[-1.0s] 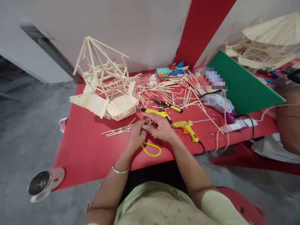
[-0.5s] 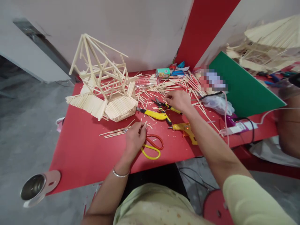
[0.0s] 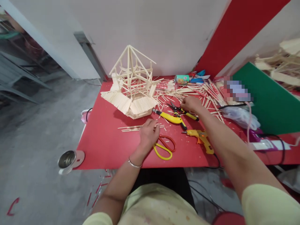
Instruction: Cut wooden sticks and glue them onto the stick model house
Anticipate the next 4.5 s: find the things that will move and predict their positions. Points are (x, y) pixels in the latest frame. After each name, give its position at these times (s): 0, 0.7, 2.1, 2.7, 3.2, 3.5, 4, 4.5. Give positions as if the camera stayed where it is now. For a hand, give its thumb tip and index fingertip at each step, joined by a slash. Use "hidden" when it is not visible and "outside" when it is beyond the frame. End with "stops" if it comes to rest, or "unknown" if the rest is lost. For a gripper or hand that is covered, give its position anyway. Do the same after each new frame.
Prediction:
thin wooden stick: (181, 104) (136, 131) (129, 109) (130, 109) (129, 110) (150, 119) hidden hidden
left hand: (158, 124)/(160, 122) (134, 129)/(135, 129) (129, 111)/(129, 116) (130, 110)/(130, 116) (129, 114)/(129, 117) (129, 124)/(128, 127) (141, 126)/(141, 129) (151, 139)/(152, 142)
right hand: (183, 105)/(184, 105) (137, 135)/(133, 131) (135, 117)/(133, 115) (134, 117)/(133, 112) (136, 119)/(133, 114) (154, 124)/(152, 121) (157, 138)/(156, 138) (149, 140)/(146, 133)

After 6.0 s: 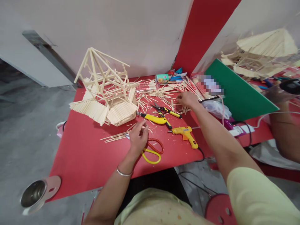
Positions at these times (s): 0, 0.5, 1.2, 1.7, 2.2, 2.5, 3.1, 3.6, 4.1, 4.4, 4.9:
left hand: (147, 127)/(147, 121) (143, 126)/(144, 121) (143, 125)/(144, 121) (142, 124)/(143, 120) (144, 125)/(144, 118) (146, 125)/(144, 118) (150, 127)/(145, 114) (155, 128)/(150, 115) stops
right hand: (178, 100)/(178, 100) (149, 100)/(148, 99) (142, 93)/(141, 92) (140, 96)/(141, 94) (145, 91)/(144, 90) (145, 94)/(143, 93) (144, 90)/(141, 86) (152, 93)/(150, 92) (154, 96)/(151, 93) (152, 95)/(151, 94) (150, 90)/(150, 89)

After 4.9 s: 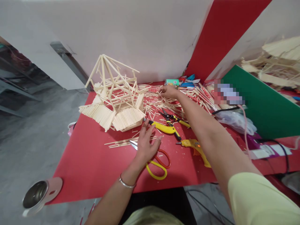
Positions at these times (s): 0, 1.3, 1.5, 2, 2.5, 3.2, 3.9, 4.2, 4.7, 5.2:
thin wooden stick: (160, 92) (148, 133) (151, 134) (149, 129) (118, 150) (122, 151) hidden hidden hidden hidden
left hand: (160, 137)/(156, 125) (146, 134)/(148, 135) (149, 137)/(150, 137) (148, 136)/(150, 137) (119, 149)/(122, 149) (123, 151)/(124, 150) (131, 137)/(133, 140) (126, 138)/(129, 137) stops
right hand: (159, 96)/(158, 95) (149, 138)/(147, 137) (156, 135)/(153, 134) (179, 133)/(178, 127) (134, 161)/(130, 158) (126, 163)/(125, 170) (157, 139)/(158, 136) (149, 135)/(149, 135) (137, 132)/(139, 133) (151, 131)/(150, 129)

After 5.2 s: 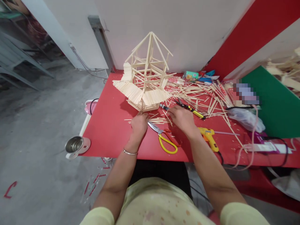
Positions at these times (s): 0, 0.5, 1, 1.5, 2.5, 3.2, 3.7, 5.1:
thin wooden stick: hidden hidden (171, 132) (159, 123) (156, 129) (159, 125) (148, 117) (146, 108)
left hand: (148, 116)/(148, 117) (151, 116)/(151, 119) (158, 123)/(159, 124) (152, 124)/(147, 129) (160, 130)/(158, 131) (162, 126)/(162, 127) (151, 117)/(149, 117) (146, 113)/(146, 114)
right hand: (170, 113)/(169, 112) (186, 131)/(185, 130) (177, 133)/(172, 130) (159, 126)/(156, 124) (161, 128)/(158, 126) (165, 125)/(164, 130) (158, 124)/(156, 132) (151, 111)/(147, 109)

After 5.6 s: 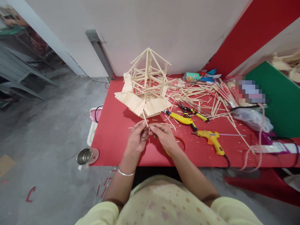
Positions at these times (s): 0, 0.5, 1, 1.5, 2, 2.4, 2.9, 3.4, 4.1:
thin wooden stick: (146, 121) (145, 122) (160, 122) (160, 122) (160, 122) (160, 122) hidden hidden hidden
thin wooden stick: hidden hidden hidden (172, 120) (169, 119) (170, 124) (152, 121) (148, 118) (149, 122)
left hand: (147, 122)/(146, 126) (147, 123)/(145, 128) (157, 125)/(155, 125) (158, 126)/(157, 126) (159, 126)/(158, 127) (168, 130)/(167, 133) (149, 120)/(148, 121) (146, 116)/(144, 120) (147, 115)/(144, 120)
right hand: (150, 126)/(148, 131) (149, 127)/(145, 131) (167, 126)/(168, 128) (176, 122)/(175, 122) (171, 124)/(169, 122) (168, 126)/(169, 125) (154, 128)/(151, 131) (148, 123)/(145, 127) (147, 120)/(145, 128)

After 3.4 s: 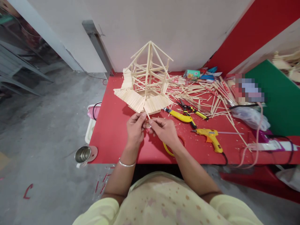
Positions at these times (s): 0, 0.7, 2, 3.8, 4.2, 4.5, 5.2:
black and yellow pruning shears: (193, 111) (193, 111) (193, 111) (199, 135) (183, 134) (182, 135) (181, 137)
thin wooden stick: (148, 116) (149, 120) (153, 130) (183, 115) (182, 120) (182, 123) (184, 126)
left hand: (147, 113)/(144, 117) (147, 112)/(144, 118) (155, 129)/(153, 132) (179, 122)/(175, 122) (179, 127)/(176, 127) (177, 129)/(177, 130) (180, 133)/(177, 137)
right hand: (149, 120)/(146, 125) (148, 117)/(146, 126) (157, 132)/(163, 141) (201, 151)/(189, 140) (188, 148)/(183, 131) (184, 149)/(180, 132) unknown

